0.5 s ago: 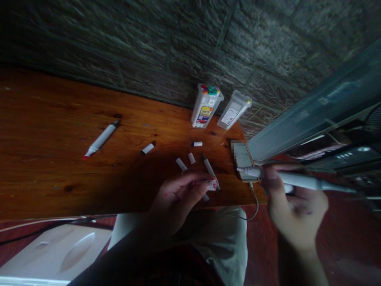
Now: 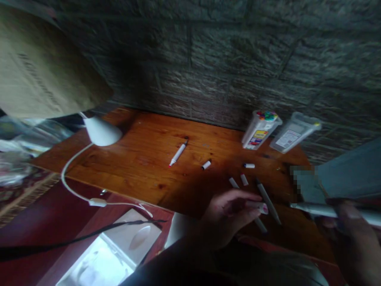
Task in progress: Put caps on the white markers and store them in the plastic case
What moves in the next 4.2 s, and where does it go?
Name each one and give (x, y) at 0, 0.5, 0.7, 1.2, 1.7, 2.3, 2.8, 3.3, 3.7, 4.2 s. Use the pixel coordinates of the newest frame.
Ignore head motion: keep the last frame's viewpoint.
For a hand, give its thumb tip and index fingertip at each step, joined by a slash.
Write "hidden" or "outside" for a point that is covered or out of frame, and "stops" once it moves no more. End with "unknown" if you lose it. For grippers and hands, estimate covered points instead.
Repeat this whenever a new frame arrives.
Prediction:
white dual-tip marker with dark tips: (338, 202) (291, 184) (273, 176) (298, 188) (312, 209) (360, 212) (343, 214) (328, 204) (344, 207) hidden
white cap with pink end: (261, 208) (216, 182) (210, 180) (231, 186) (240, 192) (241, 191) (245, 193) (241, 191) (244, 190) (215, 181)
white cap with purple end: hidden hidden hidden (307, 199) (315, 220) (369, 229) (353, 229) (328, 216) (350, 223) hidden
left hand: (262, 212)/(262, 202) (214, 175)/(220, 179) (208, 171)/(216, 178) (230, 172)/(234, 190) (242, 180)/(248, 193) (238, 175)/(248, 189) (242, 177)/(252, 191) (239, 177)/(248, 187) (240, 177)/(249, 187) (216, 183)/(220, 180)

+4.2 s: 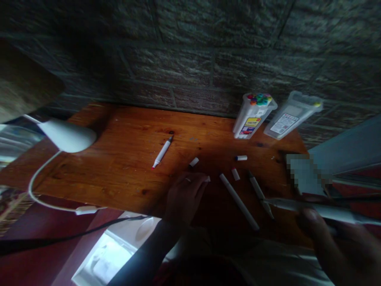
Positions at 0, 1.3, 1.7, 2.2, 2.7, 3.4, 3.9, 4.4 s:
white dual-tip marker with dark tips: hidden (375, 283) (374, 263) hidden (378, 248) (295, 174) (273, 175) (267, 176)
white cap with dark end: (193, 162) (235, 216) (230, 214) (234, 218) (227, 210) (188, 166) stops
white cap with purple end: hidden (325, 274) (343, 265) outside (348, 251) hidden hidden hidden
left hand: (206, 184)/(210, 180) (229, 223)/(240, 213) (224, 218)/(235, 214) (228, 222)/(239, 218) (221, 215)/(228, 207) (188, 167)/(192, 163) unknown

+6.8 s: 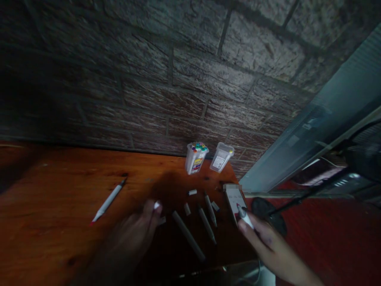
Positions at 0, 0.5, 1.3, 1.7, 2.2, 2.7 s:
white marker with red tip: (248, 222) (222, 224) (235, 227) (241, 238) (259, 271) (269, 259)
white cap with dark end: hidden (139, 212) (143, 213) (175, 241) (199, 250) (197, 248)
right hand: (224, 229)/(218, 220) (220, 221)/(208, 220) (217, 224)/(213, 214) (217, 240)/(216, 238) (220, 263)/(219, 252) (235, 244)/(236, 234)

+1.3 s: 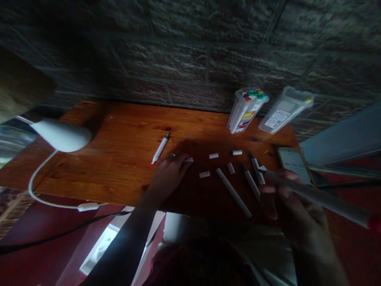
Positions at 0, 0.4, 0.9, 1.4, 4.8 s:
white marker with red tip: (318, 198) (331, 215) (370, 266) outside (251, 242)
white cap with dark end: (189, 160) (224, 190) (253, 205) (251, 203) hidden
left hand: (191, 163)/(192, 160) (218, 194)/(225, 189) (247, 210)/(256, 206) (247, 207)/(254, 205) (230, 240)/(230, 233)
right hand: (282, 187)/(275, 175) (281, 204)/(281, 202) (284, 226)/(288, 218) (308, 214)/(315, 206) (269, 243)/(261, 243)

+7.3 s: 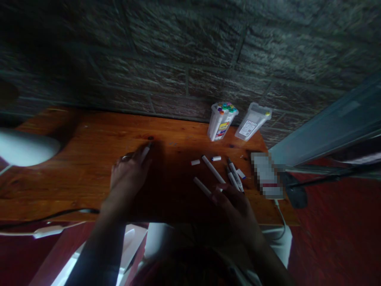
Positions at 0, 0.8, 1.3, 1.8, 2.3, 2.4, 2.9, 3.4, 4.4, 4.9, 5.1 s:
white marker with pink tip: (143, 156) (188, 198) (177, 231) (177, 203) (184, 201) (184, 201) (191, 214) (180, 210) (167, 167) (175, 171) (175, 171)
white marker with red tip: (215, 172) (215, 172) (215, 172) (215, 172) (215, 172) (215, 172) (215, 172) (215, 172) (219, 177) (228, 242) (236, 246)
white cap with pink end: (219, 191) (220, 188) (196, 222) (157, 185) (161, 188) (161, 188) (167, 198) (157, 195) (173, 156) (184, 157) (184, 157)
white cap with pink end: hidden hidden hidden hidden (227, 217) (227, 216) (218, 234) hidden hidden (163, 187) (163, 187)
left hand: (153, 159)/(146, 152) (184, 203)/(190, 196) (190, 217)/(201, 229) (162, 173)/(162, 201) (164, 177)/(164, 200) (165, 178)/(165, 200) (169, 185)/(172, 212) (159, 182)/(165, 204) (177, 170)/(175, 157) (226, 240)/(238, 233) (214, 244)/(220, 241)
right hand: (216, 191)/(212, 191) (216, 193)/(214, 186) (194, 243)/(184, 214) (233, 246)/(223, 224) (225, 226)/(228, 215) (224, 223)/(229, 214) (213, 231)/(213, 239) (201, 225)/(202, 231) (234, 196)/(229, 191) (234, 223)/(232, 239) (250, 229)/(252, 252)

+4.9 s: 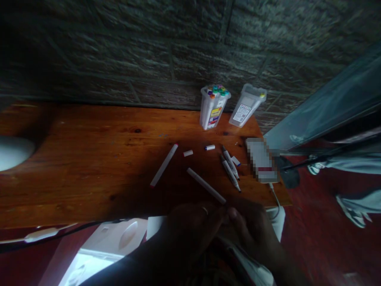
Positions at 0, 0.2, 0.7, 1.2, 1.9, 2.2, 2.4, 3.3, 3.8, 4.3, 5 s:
white dual-tip marker with grey band: (231, 174) (231, 174) (231, 174) (231, 174) (227, 176) (212, 192) (215, 199) (212, 187) (204, 195) (211, 202) (215, 213)
white marker with red tip: (223, 230) (231, 234) (187, 185) (173, 177) (172, 179) (176, 177) stops
left hand: (221, 228)/(233, 221) (209, 233)/(215, 230) (191, 194)/(190, 169) (182, 182)/(178, 166) (179, 185)/(176, 175) (213, 192)/(213, 191) (213, 189)/(213, 191) (201, 181)/(205, 175) (192, 183)/(196, 179) (203, 191)/(207, 188) (213, 199)/(213, 213)
right hand: (229, 212)/(227, 227) (245, 216)/(248, 236) (257, 197)/(251, 204) (251, 186)/(248, 182) (229, 183)/(230, 180) (215, 206)/(214, 202) (233, 199)/(225, 193) (248, 212)/(241, 205) (255, 183)/(250, 176) (240, 197)/(236, 190) (221, 231)/(212, 226)

